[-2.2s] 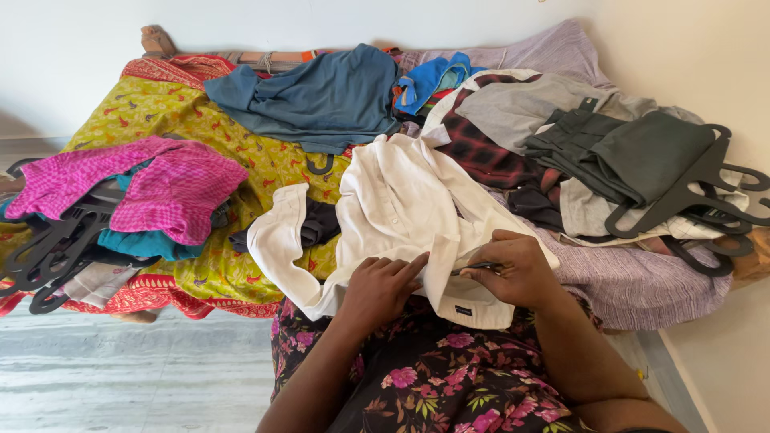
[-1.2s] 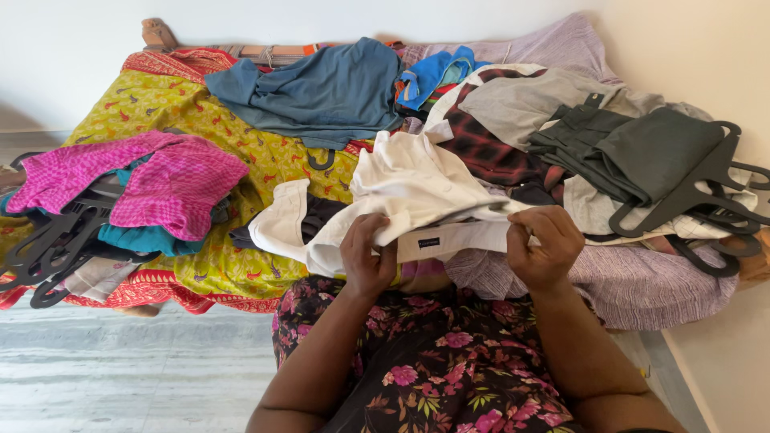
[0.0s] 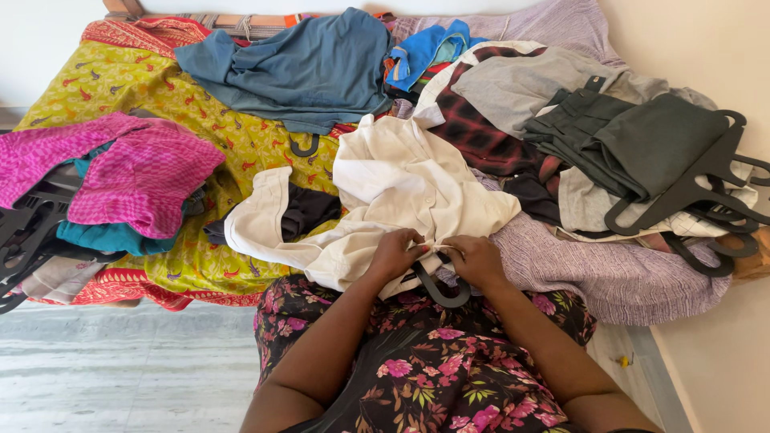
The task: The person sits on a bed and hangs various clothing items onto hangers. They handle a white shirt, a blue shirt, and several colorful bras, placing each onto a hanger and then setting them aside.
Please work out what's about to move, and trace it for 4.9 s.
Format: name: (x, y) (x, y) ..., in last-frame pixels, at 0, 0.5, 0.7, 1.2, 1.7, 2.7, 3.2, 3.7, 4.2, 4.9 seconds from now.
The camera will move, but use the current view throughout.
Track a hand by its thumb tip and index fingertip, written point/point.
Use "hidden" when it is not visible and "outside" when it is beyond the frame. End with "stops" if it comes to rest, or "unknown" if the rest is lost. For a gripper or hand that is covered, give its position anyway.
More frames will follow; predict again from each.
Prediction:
left hand: (427, 250)/(419, 245) (421, 248)/(419, 242) (422, 251)/(422, 247) (427, 257)/(425, 255) (426, 257)/(424, 255) (398, 228)/(405, 229) (386, 245)/(386, 230) (397, 251)/(400, 230) (406, 255)/(400, 247) (423, 260)/(421, 260)
right hand: (442, 250)/(442, 244) (434, 251)/(438, 250) (439, 255)/(434, 248) (435, 264)/(434, 255) (438, 262)/(433, 254) (505, 216)/(498, 214) (482, 239)/(481, 232) (456, 259)/(452, 245) (440, 264)/(440, 253) (434, 271)/(431, 263)

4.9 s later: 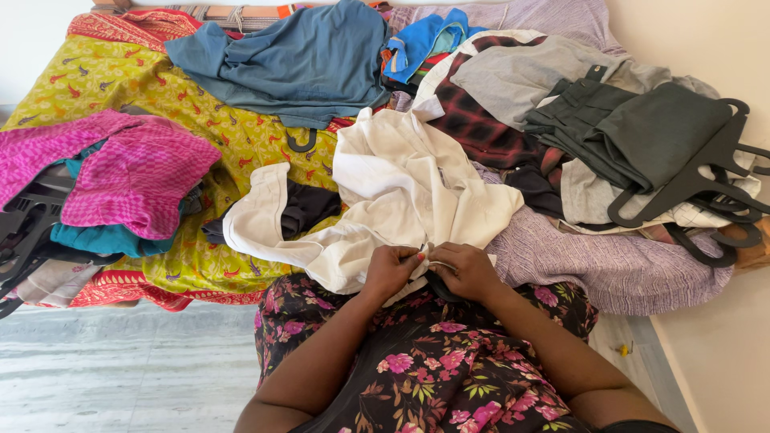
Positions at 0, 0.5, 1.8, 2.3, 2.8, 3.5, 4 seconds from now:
right hand: (433, 267)/(431, 259) (434, 261)/(435, 256) (438, 263)/(431, 241) (438, 265)/(433, 251) (440, 263)/(438, 255) (438, 259)/(439, 249) (436, 264)/(439, 259)

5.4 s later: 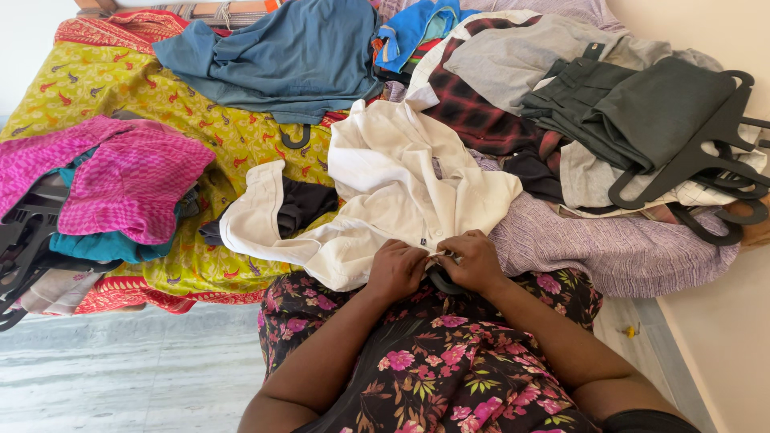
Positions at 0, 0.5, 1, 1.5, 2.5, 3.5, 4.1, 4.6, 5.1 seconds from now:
left hand: (427, 261)/(426, 257) (422, 258)/(427, 248) (423, 264)/(425, 256) (405, 258)/(399, 252) (427, 267)/(420, 246) (423, 262)/(427, 251) (419, 252)/(415, 249) (420, 256)/(424, 253) (420, 255)/(424, 257)
right hand: (438, 258)/(440, 251) (442, 257)/(439, 247) (437, 264)/(434, 254) (481, 238)/(482, 231) (437, 267)/(434, 257) (435, 273)/(432, 268) (435, 264)/(438, 257) (432, 261)/(435, 254) (433, 269)/(436, 261)

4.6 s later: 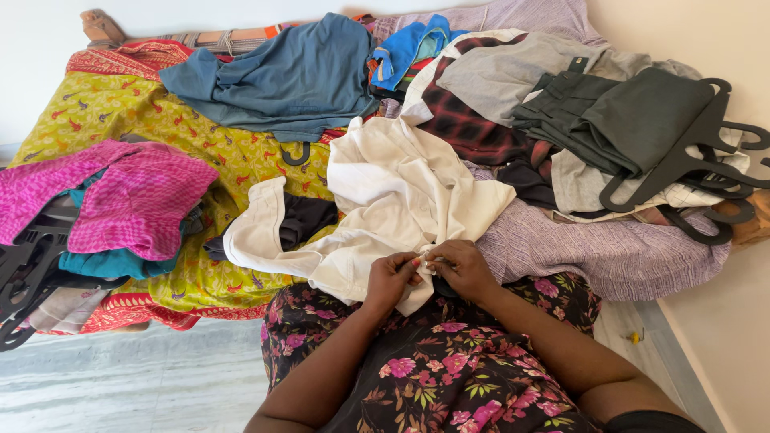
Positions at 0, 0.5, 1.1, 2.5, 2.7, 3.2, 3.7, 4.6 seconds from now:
left hand: (418, 261)/(421, 259) (417, 260)/(422, 262) (420, 262)/(421, 270) (426, 273)/(427, 259) stops

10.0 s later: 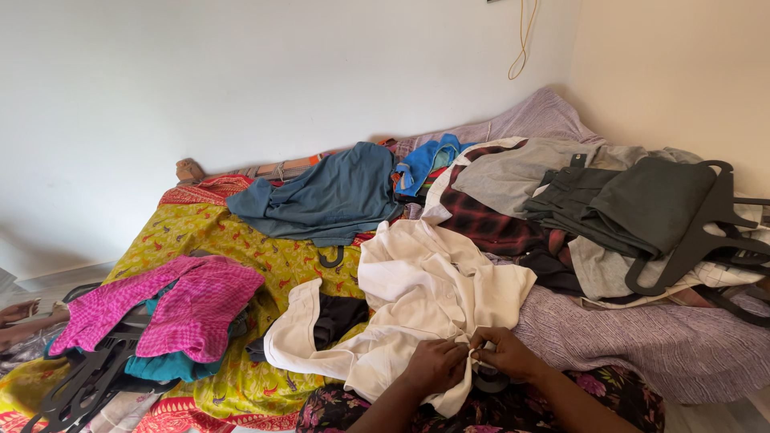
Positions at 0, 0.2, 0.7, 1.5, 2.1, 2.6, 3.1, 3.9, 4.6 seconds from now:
white collared shirt: (419, 310) (418, 310) (418, 301) (399, 298) (396, 291) (438, 299) (520, 242) (604, 184) (604, 184)
black plastic hanger: (484, 379) (483, 377) (472, 368) (454, 292) (471, 248) (486, 195) (605, 215) (718, 234) (718, 234)
left hand: (462, 359)/(467, 350) (461, 359)/(463, 352) (423, 332)/(423, 327) (343, 324)/(346, 298) (276, 326)/(258, 297) (261, 341)/(248, 321) (354, 353)/(352, 340) (353, 353)/(348, 336) (339, 321)/(316, 340)
right hand: (473, 356)/(475, 353) (472, 355)/(472, 351) (493, 327)/(493, 319) (490, 268)/(491, 256) (518, 192)/(511, 151) (508, 121)/(498, 112) unknown

